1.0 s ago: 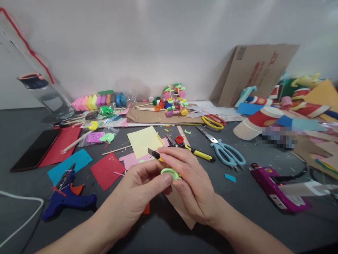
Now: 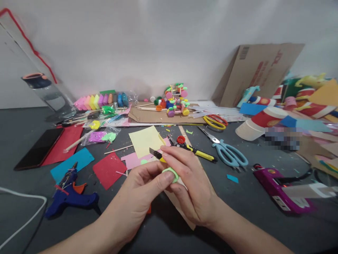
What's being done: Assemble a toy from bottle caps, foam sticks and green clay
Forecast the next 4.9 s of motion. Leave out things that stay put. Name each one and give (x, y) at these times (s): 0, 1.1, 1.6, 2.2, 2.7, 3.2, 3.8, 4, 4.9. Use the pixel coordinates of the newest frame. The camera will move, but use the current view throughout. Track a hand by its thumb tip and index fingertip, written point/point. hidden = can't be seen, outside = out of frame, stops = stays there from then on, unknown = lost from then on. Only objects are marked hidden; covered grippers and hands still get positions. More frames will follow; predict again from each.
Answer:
left hand: (178, 170)/(186, 179) (180, 169)/(183, 174) (179, 168)/(176, 176) (175, 167)/(175, 174) (175, 166)/(173, 173) (175, 167)/(176, 170) (179, 170)/(176, 184) (178, 170)/(175, 186) (176, 165)/(174, 177)
right hand: (172, 185)/(161, 158) (168, 192)/(162, 151) (167, 200)/(161, 153) (164, 201)/(165, 151) (166, 200)/(163, 152) (170, 179)/(164, 160) (173, 188)/(160, 154) (173, 191)/(161, 153) (163, 186)/(161, 151)

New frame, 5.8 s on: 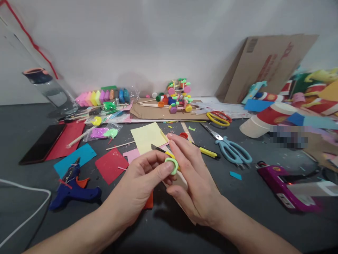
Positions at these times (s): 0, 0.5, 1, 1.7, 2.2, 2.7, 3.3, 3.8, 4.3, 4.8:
light green clay piece: (172, 165) (170, 164) (168, 162) (167, 161) (167, 161) (166, 162) (170, 159) (172, 163) (173, 167) (171, 164)
left hand: (178, 160)/(177, 168) (177, 159)/(173, 168) (175, 157)/(171, 168) (174, 154)/(170, 163) (173, 155)/(171, 162) (175, 155)/(169, 161) (174, 160)/(173, 157) (172, 161)/(174, 161) (170, 166)/(175, 165) (172, 163)/(173, 159)
right hand: (167, 191)/(168, 142) (158, 185)/(166, 140) (155, 183)/(168, 141) (154, 185)/(166, 141) (159, 184)/(166, 140) (159, 182)/(165, 142) (175, 163)/(173, 160) (176, 168)/(171, 158) (175, 170)/(172, 165) (173, 170)/(171, 161)

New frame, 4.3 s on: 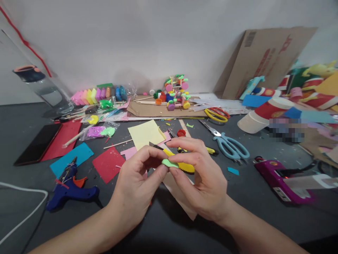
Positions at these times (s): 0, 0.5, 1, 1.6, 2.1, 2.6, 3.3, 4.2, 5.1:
left hand: (166, 163)/(171, 162) (169, 159)/(170, 156) (174, 161)/(174, 158) (174, 155)/(172, 154) (169, 157)/(176, 161) (171, 160)/(176, 165) (174, 162)/(180, 165) (179, 159)/(174, 164) (177, 157)/(169, 165)
right hand: (172, 167)/(169, 162) (170, 167)/(168, 158) (176, 169)/(167, 156) (170, 179)/(164, 143) (164, 187)/(164, 140) (169, 186)/(161, 146) (166, 179)/(161, 148) (171, 188)/(163, 147) (151, 195)/(171, 142)

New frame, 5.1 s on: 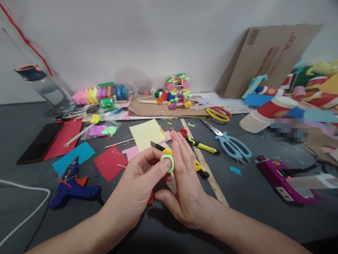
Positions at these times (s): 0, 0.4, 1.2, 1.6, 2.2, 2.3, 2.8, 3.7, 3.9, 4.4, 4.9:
light green clay piece: (168, 162) (167, 163) (173, 172) (174, 170) (175, 172) (175, 172) (177, 171) (170, 165) stops
left hand: (180, 156)/(172, 165) (180, 156)/(173, 159) (176, 169)/(179, 167) (182, 166)/(189, 166) (180, 166)/(183, 174) (180, 166)/(181, 175) (181, 167)/(187, 174) (174, 164)/(184, 166) (176, 162)/(184, 163) (178, 163)/(186, 165) (176, 164)/(179, 169)
right hand: (153, 194)/(174, 142) (159, 183)/(166, 146) (166, 172)/(166, 162) (166, 171)/(166, 159) (168, 172)/(167, 162) (167, 172)/(167, 163) (169, 172)/(169, 160) (171, 190)/(167, 158) (175, 189)/(165, 159) (176, 193)/(163, 158) (174, 193)/(164, 155)

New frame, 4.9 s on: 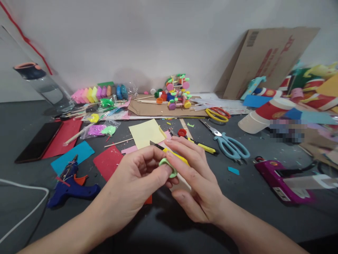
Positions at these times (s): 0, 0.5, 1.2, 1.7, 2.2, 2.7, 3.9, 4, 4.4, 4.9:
left hand: (176, 163)/(178, 168) (175, 161)/(183, 166) (179, 161)/(177, 179) (180, 163)/(185, 176) (179, 163)/(189, 169) (177, 162)/(174, 179) (179, 166)/(180, 169) (178, 164)/(179, 171) (177, 164)/(177, 173) (176, 159)/(183, 167)
right hand: (173, 192)/(163, 154) (180, 179)/(169, 157) (173, 178)/(166, 154) (171, 179)/(164, 154) (178, 180)/(164, 154) (176, 185)/(165, 155) (182, 180)/(167, 161) (181, 181)/(166, 161) (181, 183)/(165, 161) (182, 181)/(168, 158)

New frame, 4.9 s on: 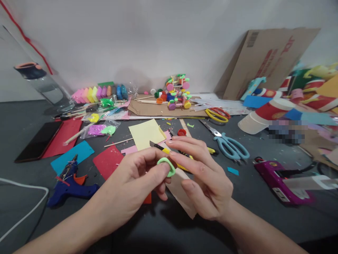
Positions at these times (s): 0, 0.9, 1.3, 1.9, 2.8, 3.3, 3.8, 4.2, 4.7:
left hand: (175, 159)/(182, 167) (174, 159)/(182, 166) (171, 163)/(180, 166) (173, 161)/(177, 166) (173, 161)/(183, 169) (173, 162)/(183, 172) (173, 161)/(184, 171) (174, 160)/(177, 176) (175, 165)/(189, 166)
right hand: (181, 181)/(167, 158) (170, 187)/(162, 154) (176, 178)/(167, 152) (177, 177)/(167, 159) (178, 176)/(166, 157) (178, 177)/(166, 160) (178, 181)/(166, 155) (165, 188)/(165, 144) (164, 175)/(162, 158)

